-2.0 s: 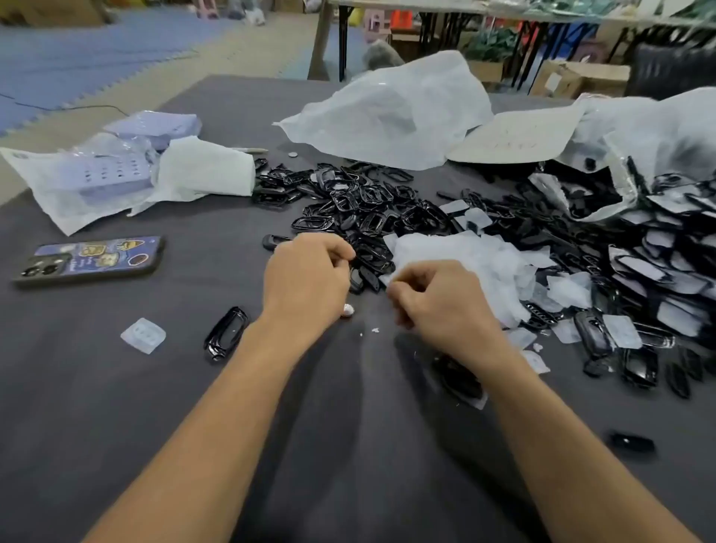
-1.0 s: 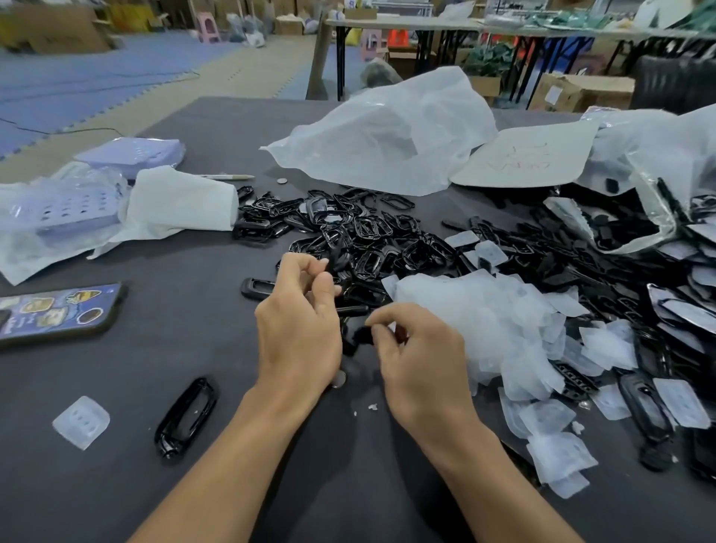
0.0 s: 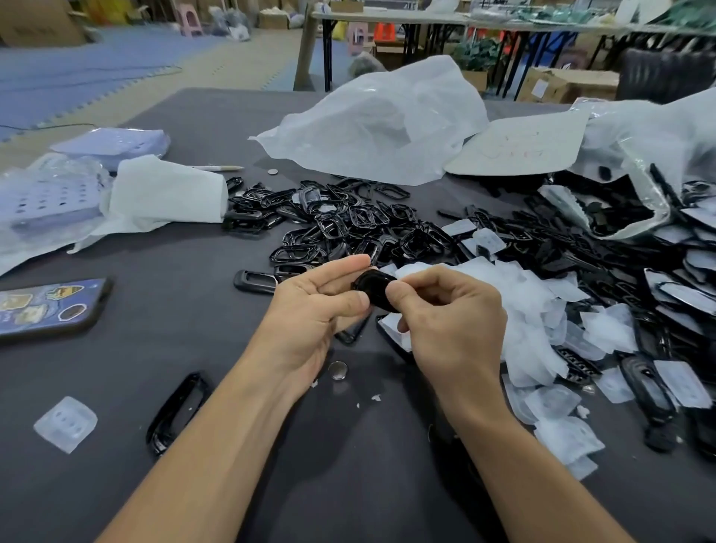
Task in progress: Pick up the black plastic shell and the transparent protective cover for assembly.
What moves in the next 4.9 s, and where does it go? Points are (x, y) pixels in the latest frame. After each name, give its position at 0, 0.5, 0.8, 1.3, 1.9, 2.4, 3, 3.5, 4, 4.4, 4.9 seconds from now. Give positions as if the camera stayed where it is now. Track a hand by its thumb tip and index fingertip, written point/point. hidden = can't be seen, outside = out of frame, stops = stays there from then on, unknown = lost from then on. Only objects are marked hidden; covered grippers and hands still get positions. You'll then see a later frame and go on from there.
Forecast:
black plastic shell: (369, 289) (381, 286) (380, 281) (375, 306) (387, 313) (376, 299) (352, 301) (361, 297) (382, 323) (372, 318) (361, 298)
small black button insert: (378, 289) (385, 286) (399, 262) (415, 299) (386, 311) (376, 297) (353, 300) (361, 296) (382, 321) (371, 317) (361, 297)
translucent protective cover: hidden hidden hidden hidden hidden hidden hidden (425, 286) (398, 278) (424, 264) hidden
left hand: (368, 305)/(372, 262) (374, 297)/(374, 261) (362, 294)/(362, 262) (359, 292)/(363, 275) (369, 288)/(380, 275) (363, 290)/(361, 263) (347, 286)/(352, 275) (350, 281)/(356, 272) (388, 304)/(401, 270) (370, 305)/(391, 301) (353, 285)/(363, 272)
right hand: (392, 281)/(396, 289) (398, 276)/(409, 284) (417, 261)/(417, 273) (412, 284)/(399, 271) (376, 288)/(379, 300) (378, 305)/(382, 301) (415, 300)/(429, 260) (432, 272)/(428, 264) (418, 272)/(416, 287) (448, 259)/(445, 271) (435, 277)/(443, 228)

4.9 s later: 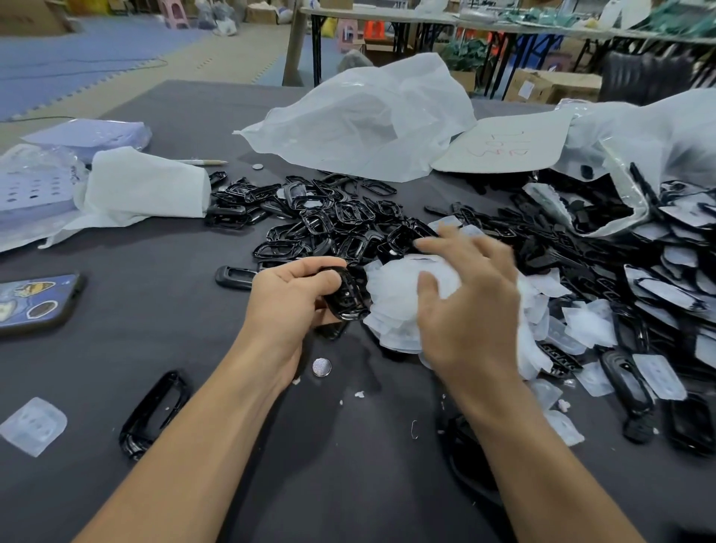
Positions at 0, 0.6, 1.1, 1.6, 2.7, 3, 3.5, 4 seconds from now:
black plastic shell: (346, 293) (345, 298) (360, 308) (372, 317) (364, 315) (359, 310) (361, 314) (359, 308)
small black button insert: (346, 292) (345, 297) (359, 307) (372, 315) (364, 313) (359, 309) (361, 312) (359, 307)
translucent protective cover: hidden hidden (385, 269) (388, 276) (395, 267) (388, 287) (390, 285) (385, 270)
left hand: (338, 280)/(348, 267) (342, 284)/(353, 271) (363, 293)/(377, 271) (379, 292)/(381, 278) (367, 294)/(380, 274) (358, 292)/(370, 276) (360, 292)/(371, 276) (355, 286)/(370, 268)
right hand: (420, 272)/(428, 223) (390, 297)/(385, 303) (384, 268)/(388, 280) (406, 250)/(396, 290) (406, 260)/(402, 272) (396, 278)/(391, 272) (389, 271)/(394, 270) (390, 281)/(393, 253)

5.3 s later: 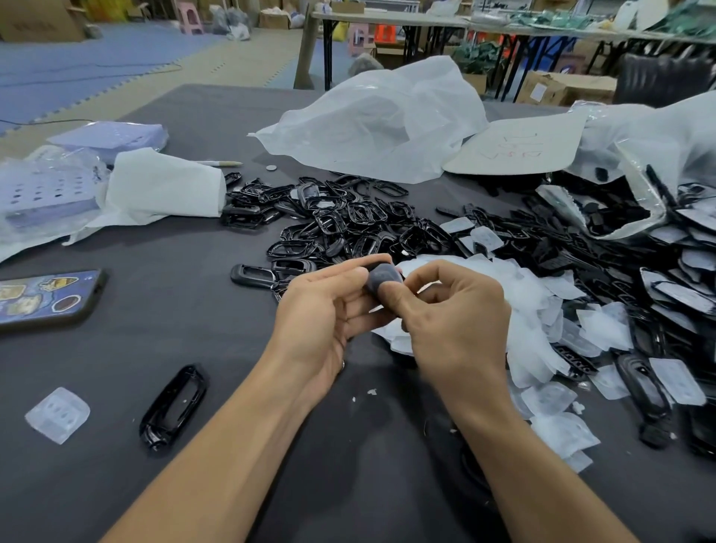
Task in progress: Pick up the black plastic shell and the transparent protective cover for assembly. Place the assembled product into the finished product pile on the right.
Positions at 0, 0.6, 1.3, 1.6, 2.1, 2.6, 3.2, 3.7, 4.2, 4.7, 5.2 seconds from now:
black plastic shell: (386, 287) (389, 288) (388, 288) (388, 288) (383, 298) (385, 291) (391, 296) (417, 323) (427, 298) (456, 306) hidden
translucent protective cover: (384, 279) (386, 280) (386, 287) (386, 287) (383, 298) (383, 291) (388, 296) (415, 319) (423, 298) (452, 305) hidden
left hand: (361, 275)/(393, 264) (368, 285)/(390, 266) (365, 284)/(377, 275) (365, 288)/(374, 276) (379, 279)/(392, 279) (367, 277)/(384, 275) (371, 299)/(383, 291) (391, 307)/(404, 303) (389, 292)/(397, 282) (412, 292)/(409, 284) (357, 298)/(357, 280)
right hand: (377, 274)/(399, 282) (376, 283)/(413, 293) (403, 281)/(402, 274) (400, 284)/(396, 272) (391, 282)/(386, 291) (392, 289)/(386, 277) (397, 305)/(389, 266) (424, 311)/(414, 299) (431, 312)/(431, 282) (454, 324)/(449, 278) (600, 292)/(579, 251)

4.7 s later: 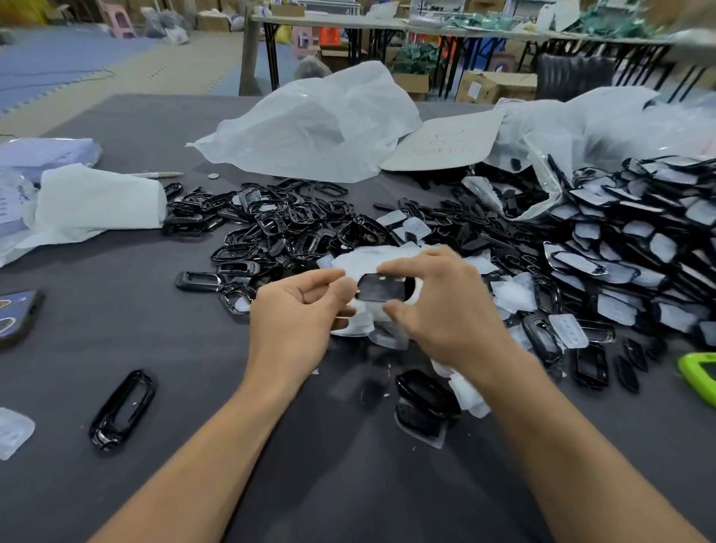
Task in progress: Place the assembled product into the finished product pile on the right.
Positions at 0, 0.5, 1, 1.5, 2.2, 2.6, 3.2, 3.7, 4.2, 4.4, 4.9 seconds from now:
black plastic shell: hidden (301, 290) (271, 286) (326, 331) (328, 336) (332, 322) (321, 315) (311, 294) (233, 258) (201, 253) (243, 255)
translucent protective cover: hidden hidden hidden (351, 266) (362, 261) (346, 268) (334, 265) (330, 260) (257, 300) stops
left hand: (346, 280)/(343, 273) (301, 291)/(301, 275) (275, 255)/(282, 255) (341, 292)/(338, 274) (339, 301)/(341, 306) (341, 274)/(348, 278) (330, 264)/(335, 257) (302, 253)/(306, 252) (214, 249)/(219, 255) (187, 250)/(189, 254) (233, 245)/(229, 255)
right hand: (385, 304)/(378, 264) (504, 265)/(488, 232) (368, 270)/(365, 263) (357, 267)/(357, 276) (376, 254)/(374, 259) (358, 260)/(354, 259) (341, 263)/(339, 269) (338, 251)/(338, 256) (335, 284)/(338, 280) (328, 276)/(315, 267) (426, 223)/(414, 217)

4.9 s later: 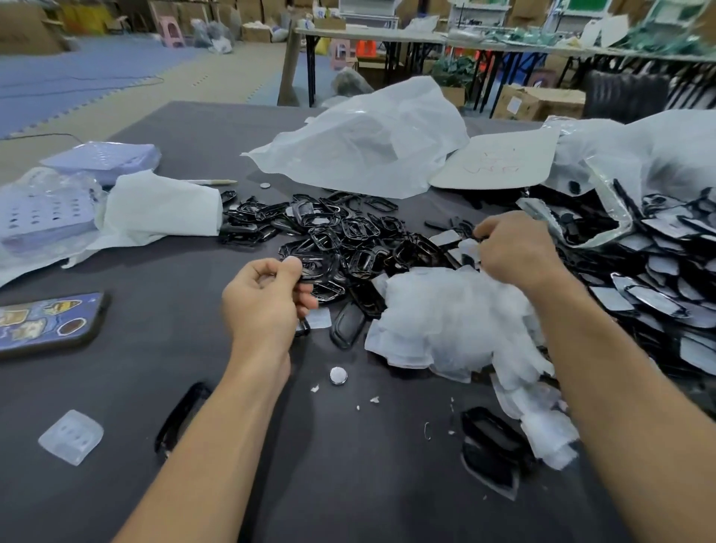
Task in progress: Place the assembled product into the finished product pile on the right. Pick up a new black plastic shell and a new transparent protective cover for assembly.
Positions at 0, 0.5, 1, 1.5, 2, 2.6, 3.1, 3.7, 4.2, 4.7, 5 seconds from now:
black plastic shell: (302, 271) (337, 286) (371, 298) (372, 288) (378, 285) (389, 298) (396, 296) (385, 292) (387, 294) (350, 283) (336, 279)
small black button insert: hidden (504, 253) (384, 285) (385, 284) (387, 288) (389, 296) (394, 294) (384, 291) (386, 293) (351, 283) (337, 279)
left hand: (293, 260)/(289, 270) (326, 270)/(320, 277) (366, 291)/(372, 292) (356, 294)/(376, 282) (357, 286)/(373, 280) (394, 309)/(397, 287) (371, 306)/(389, 289) (372, 291)/(377, 282) (385, 291)/(389, 293) (342, 279)/(347, 271) (323, 275)/(334, 273)
right hand: (486, 247)/(472, 239) (508, 244)/(502, 246) (390, 293)/(382, 277) (396, 297)/(398, 287) (397, 285)/(394, 282) (393, 294)/(400, 302) (381, 293)/(409, 293) (394, 298)/(395, 299) (400, 298)/(398, 295) (429, 265)/(422, 267) (386, 321)/(384, 299)

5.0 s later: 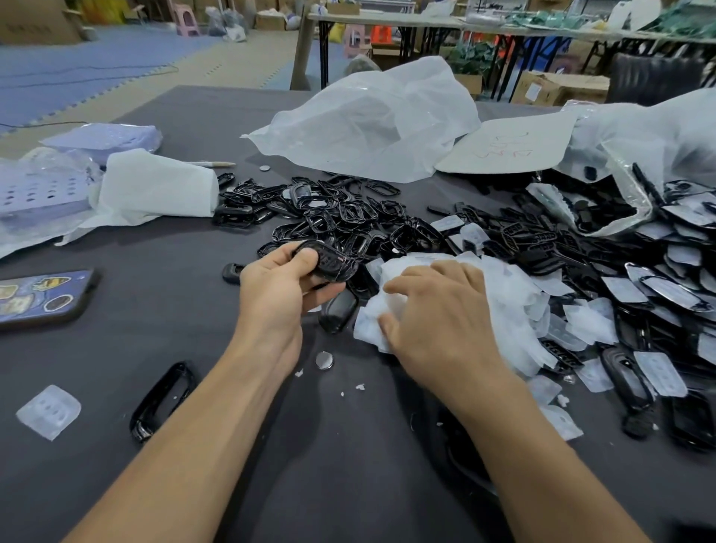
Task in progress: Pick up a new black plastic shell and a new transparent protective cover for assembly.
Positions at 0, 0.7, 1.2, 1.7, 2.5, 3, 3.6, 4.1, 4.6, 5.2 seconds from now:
black plastic shell: (326, 261) (353, 285) (361, 289) (370, 295) (368, 283) (370, 290) (382, 302) (386, 305) (373, 282) (380, 283)
small black button insert: (327, 261) (353, 283) (361, 288) (369, 294) (366, 282) (368, 289) hidden hidden hidden hidden
translucent protective cover: hidden (382, 266) (384, 282) (408, 279) (377, 276) (404, 261) (379, 297) (384, 301) (371, 279) (378, 282)
left hand: (313, 256)/(323, 254) (349, 272)/(362, 272) (353, 276)/(366, 274) (366, 277)/(378, 276) (359, 270)/(378, 266) (361, 278)/(379, 274) (357, 265)/(391, 286) (371, 311)/(394, 299) (359, 289)/(386, 273) (359, 278)/(379, 268)
right hand: (377, 306)/(377, 284) (372, 290)/(367, 279) (382, 277)/(368, 271) (394, 269)/(399, 276) (390, 251)/(378, 277) (398, 278)/(408, 248) (374, 286)/(384, 287) (375, 284)/(381, 289) (383, 280)/(388, 276) (390, 282)/(385, 276)

